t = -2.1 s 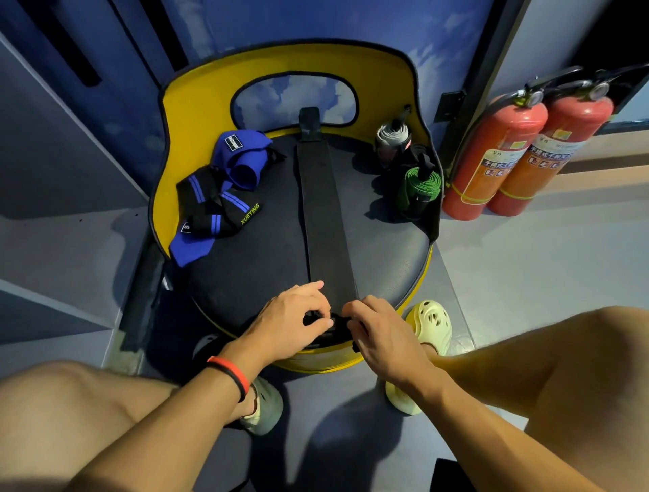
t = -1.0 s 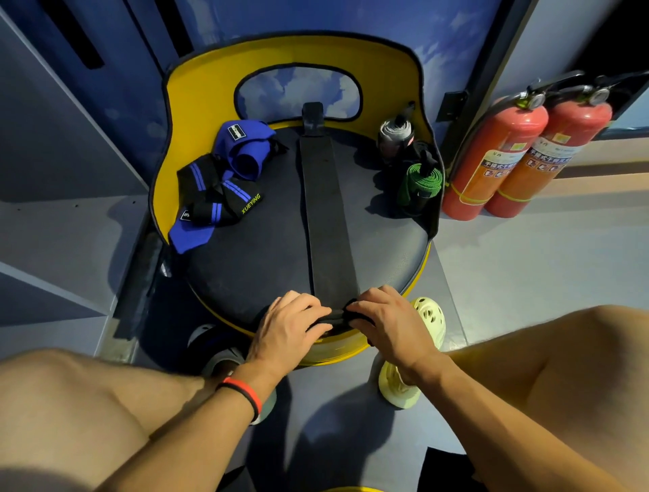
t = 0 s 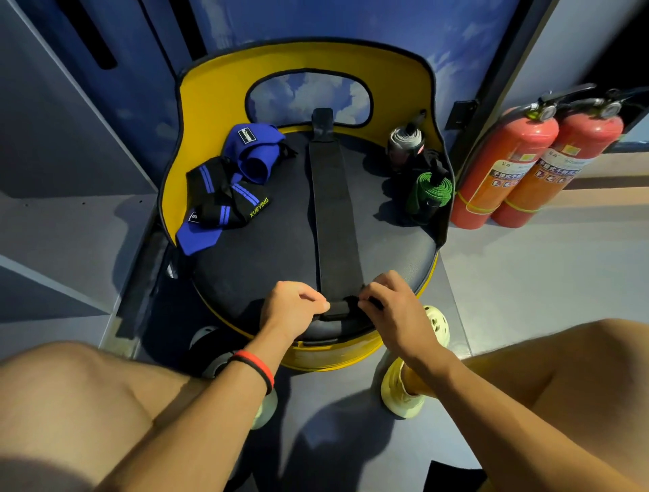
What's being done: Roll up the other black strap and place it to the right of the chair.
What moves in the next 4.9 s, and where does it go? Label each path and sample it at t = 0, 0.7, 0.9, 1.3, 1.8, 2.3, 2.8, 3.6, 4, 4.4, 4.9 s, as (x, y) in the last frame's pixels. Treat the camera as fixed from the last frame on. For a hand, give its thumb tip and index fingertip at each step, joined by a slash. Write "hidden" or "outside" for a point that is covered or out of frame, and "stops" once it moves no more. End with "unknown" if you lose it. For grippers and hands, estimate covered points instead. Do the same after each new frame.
black wrist strap: (334, 218) (333, 214) (336, 218) (338, 219) (339, 215) (341, 219) (341, 233) (339, 230) (343, 238) stops
left hand: (325, 304)/(325, 304) (336, 307)/(326, 288) (332, 301)/(325, 286) (331, 293)/(324, 297) (336, 279)/(327, 283) (330, 297)/(327, 282) (328, 288)/(324, 289) (336, 299)/(326, 277) (334, 283)/(319, 277) (336, 275)/(319, 290) (330, 253)/(322, 253)
right hand: (363, 299)/(362, 298) (358, 301)/(353, 287) (357, 300)/(357, 291) (355, 295)/(355, 284) (355, 305)/(352, 281) (354, 292)/(364, 282) (353, 285)/(367, 286) (351, 300)/(360, 280) (352, 290)/(364, 290) (350, 282)/(357, 280) (353, 313)/(350, 279)

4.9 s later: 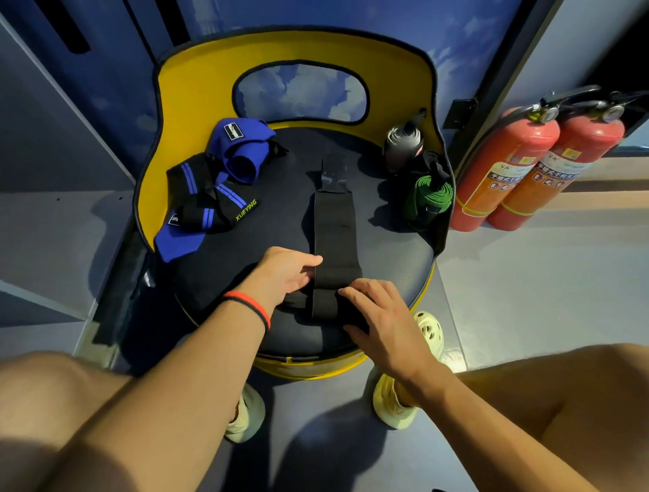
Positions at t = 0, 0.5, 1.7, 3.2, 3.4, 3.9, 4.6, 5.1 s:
black wrist strap: (336, 249) (334, 247) (333, 260) (335, 282) (336, 282) (333, 266) stops
left hand: (321, 261)/(313, 261) (316, 250)/(317, 253) (331, 292)/(312, 302) (327, 255)/(308, 288) (324, 240)/(316, 254) (321, 232)/(319, 224) (327, 294)/(325, 275) (321, 271)/(303, 260)
right hand: (346, 327)/(343, 290) (345, 303)/(340, 272) (345, 279)/(359, 302) (349, 326)/(344, 287) (348, 322)/(342, 285) (349, 311)/(342, 275) (344, 301)/(342, 272) (342, 278)/(356, 275)

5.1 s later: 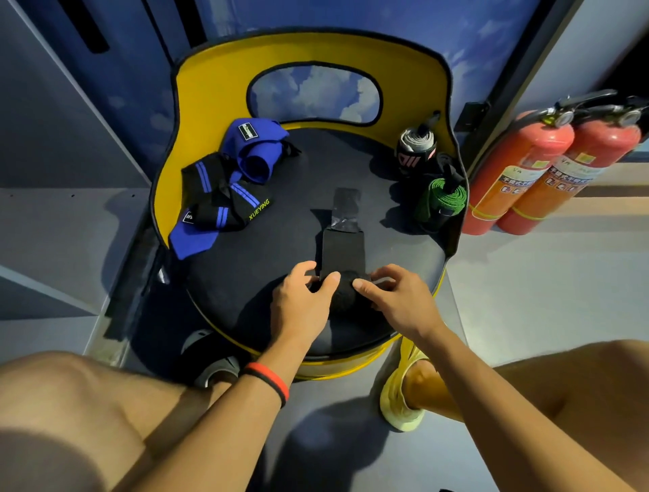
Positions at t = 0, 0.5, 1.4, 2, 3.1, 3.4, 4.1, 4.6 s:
black wrist strap: (343, 269) (341, 277) (345, 283) (351, 276) (338, 282) (342, 282) (343, 287) (339, 282)
left hand: (334, 271)/(315, 260) (350, 308)/(317, 266) (357, 311)/(332, 287) (345, 256)/(325, 277) (333, 259)/(316, 283) (335, 267)/(319, 279) (339, 267)/(335, 263) (344, 312)/(337, 257)
right hand: (355, 279)/(368, 276) (361, 278)/(375, 311) (366, 282)/(379, 303) (347, 301)/(358, 267) (340, 280)/(346, 266) (344, 311)/(346, 261) (344, 292)/(352, 270) (350, 265)/(349, 267)

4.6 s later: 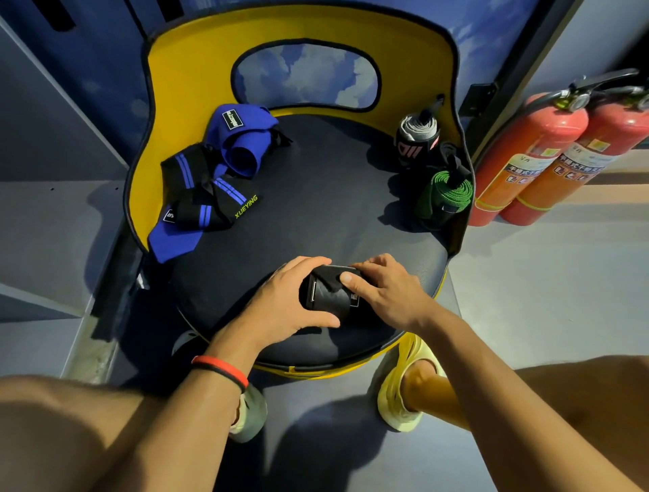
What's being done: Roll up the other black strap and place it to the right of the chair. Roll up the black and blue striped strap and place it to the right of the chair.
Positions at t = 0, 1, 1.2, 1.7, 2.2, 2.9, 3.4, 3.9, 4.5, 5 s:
black wrist strap: (332, 290) (329, 286) (329, 283) (334, 247) (345, 139) (383, 115) (392, 118) stops
black and blue striped strap: (205, 192) (205, 192) (205, 192) (205, 192) (205, 192) (205, 192) (205, 192) (205, 192) (206, 191) (224, 176)
left hand: (339, 320)/(331, 259) (339, 326)/(321, 259) (338, 321)/(321, 258) (353, 271)/(320, 224) (359, 165)/(329, 124) (390, 133)/(368, 103) (378, 145)/(376, 132) (320, 157)/(323, 149) (244, 192)/(218, 163) (260, 181)/(245, 148)
right hand: (344, 270)/(344, 269) (337, 312)/(342, 259) (336, 309)/(343, 258) (351, 262)/(358, 236) (384, 189)/(390, 157) (395, 157)/(405, 129) (399, 163)/(408, 151) (341, 184)/(343, 132) (276, 220)/(277, 184) (283, 214)/(287, 179)

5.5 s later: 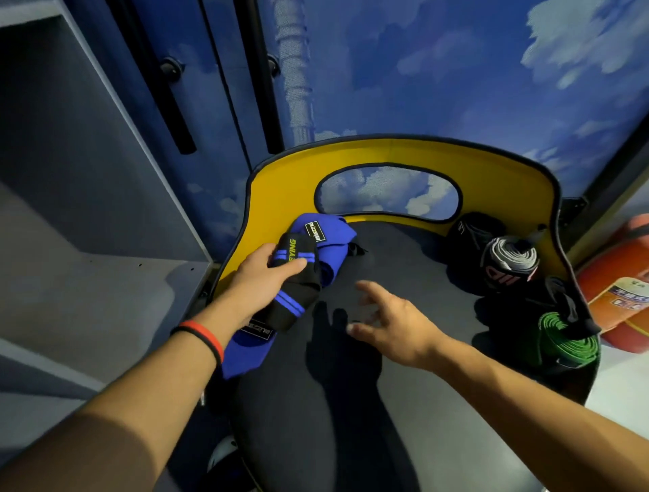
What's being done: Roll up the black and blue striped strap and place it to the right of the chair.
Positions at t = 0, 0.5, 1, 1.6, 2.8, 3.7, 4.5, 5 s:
black and blue striped strap: (289, 284) (353, 294) (353, 284) (356, 303) (386, 295) (382, 309) (423, 342) (403, 311)
left hand: (305, 259)/(295, 254) (345, 290)/(349, 270) (355, 286)/(339, 270) (354, 272)/(350, 279) (371, 282)/(364, 285) (370, 279)/(362, 281) (372, 287)/(363, 295) (375, 268)/(370, 276)
right hand: (347, 327)/(354, 280) (373, 289)/(357, 279) (373, 270)/(381, 291) (378, 310)/(381, 316) (406, 294)/(416, 266) (389, 290)/(409, 300) (404, 302)/(413, 299) (386, 277)/(409, 294)

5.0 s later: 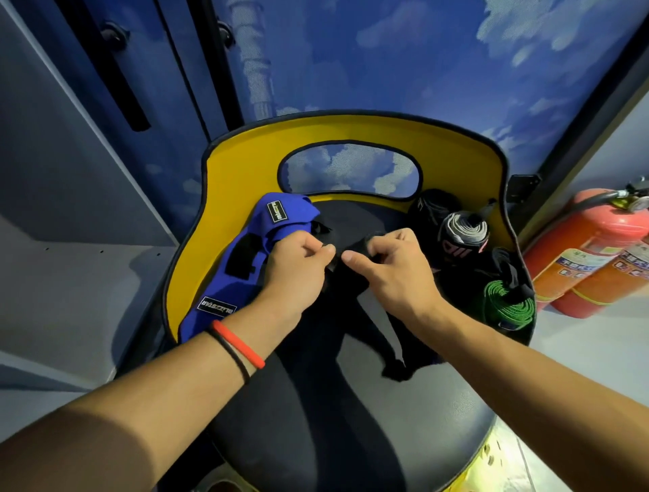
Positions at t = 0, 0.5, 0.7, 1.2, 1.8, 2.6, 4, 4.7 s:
black and blue striped strap: (360, 284) (352, 302) (331, 282) (324, 292) (320, 297) (322, 351) (333, 396) (333, 396)
left hand: (331, 244)/(326, 252) (329, 260)/(326, 258) (274, 253)/(273, 249) (306, 241)/(308, 246) (235, 215)/(241, 211) (324, 219)/(332, 225) (238, 343)/(243, 338) (184, 442)/(191, 438)
right hand: (340, 251)/(361, 266) (347, 263)/(375, 281) (345, 266)/(378, 284) (359, 289)/(357, 281) (362, 348)/(336, 298) (337, 271)/(340, 274) (270, 342)/(280, 326) (219, 427)/(222, 413)

